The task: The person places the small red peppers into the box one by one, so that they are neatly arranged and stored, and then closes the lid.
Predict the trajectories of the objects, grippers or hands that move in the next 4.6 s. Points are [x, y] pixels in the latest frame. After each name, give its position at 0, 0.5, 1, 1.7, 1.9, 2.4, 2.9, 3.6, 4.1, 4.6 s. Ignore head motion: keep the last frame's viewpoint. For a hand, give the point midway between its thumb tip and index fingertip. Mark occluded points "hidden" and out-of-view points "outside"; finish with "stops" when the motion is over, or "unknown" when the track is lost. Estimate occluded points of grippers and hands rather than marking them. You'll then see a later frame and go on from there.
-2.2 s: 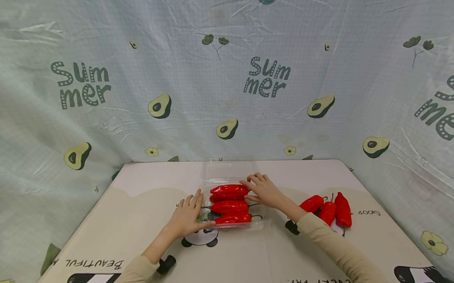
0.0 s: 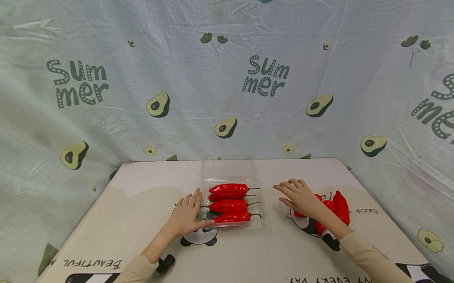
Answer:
right hand: [273, 193] [285, 193] [298, 197] [309, 198] stops

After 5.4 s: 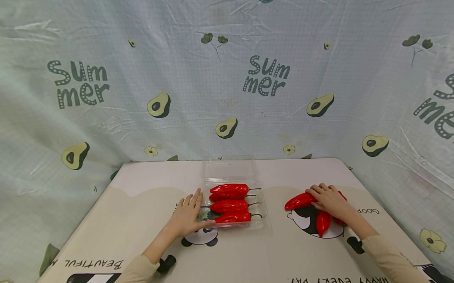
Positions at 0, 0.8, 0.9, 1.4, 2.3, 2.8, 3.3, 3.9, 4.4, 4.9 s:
plump red pepper: [302, 201] [296, 199] [295, 199] [293, 199] [289, 197] [286, 195] [283, 195] [279, 194] [276, 193] [270, 194]
right hand: [306, 197] [300, 197] [300, 197] [297, 197] [294, 196] [291, 195] [289, 194] [283, 193] [279, 192] [274, 193]

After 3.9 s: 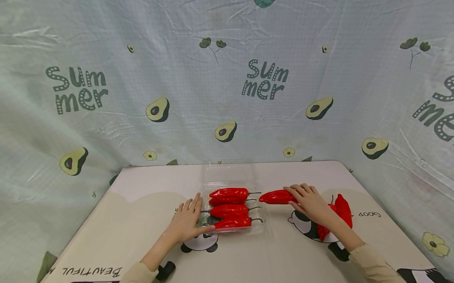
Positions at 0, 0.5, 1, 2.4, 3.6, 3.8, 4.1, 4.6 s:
plump red pepper: [279, 197] [276, 197] [270, 198] [254, 204] [237, 207] [235, 208] stops
right hand: [283, 196] [279, 195] [274, 196] [258, 203] [243, 206] [240, 207] [238, 207] [236, 208]

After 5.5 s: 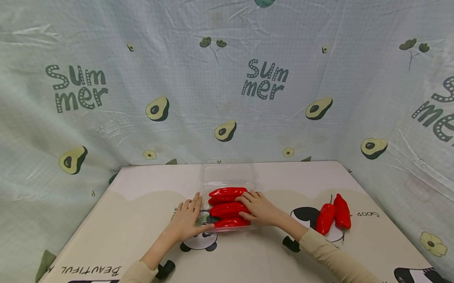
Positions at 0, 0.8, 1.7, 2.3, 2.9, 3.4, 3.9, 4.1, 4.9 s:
right hand: [234, 208] [248, 201] [296, 200] [312, 204] [322, 209] [326, 215] [324, 215] stops

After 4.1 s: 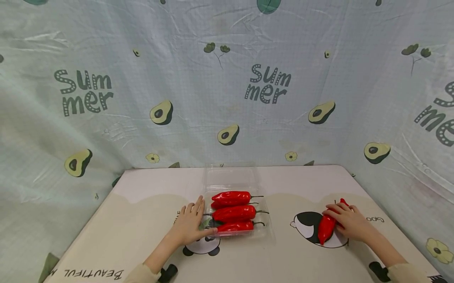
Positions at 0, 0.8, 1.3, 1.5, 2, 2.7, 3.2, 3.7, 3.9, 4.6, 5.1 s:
long red pepper: [327, 226] [325, 225] [323, 223] [321, 220] [317, 218] [309, 214] [304, 212] [301, 210] [299, 209] [290, 204] [279, 200]
right hand: [326, 220] [325, 219] [323, 218] [322, 217] [317, 217] [309, 215] [305, 213] [302, 211] [301, 211] [293, 207] [284, 205]

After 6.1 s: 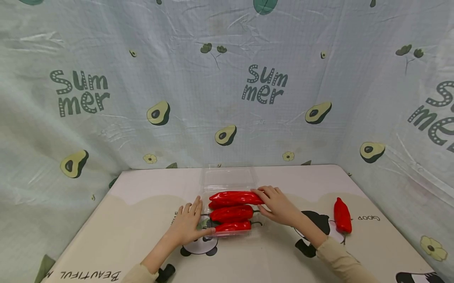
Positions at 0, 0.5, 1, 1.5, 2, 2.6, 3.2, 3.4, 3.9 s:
long red pepper: [244, 198] [233, 203] [230, 203] stops
right hand: [251, 199] [242, 202] [236, 201] [234, 201] [234, 201] [233, 200] [234, 201] [235, 201] [240, 204]

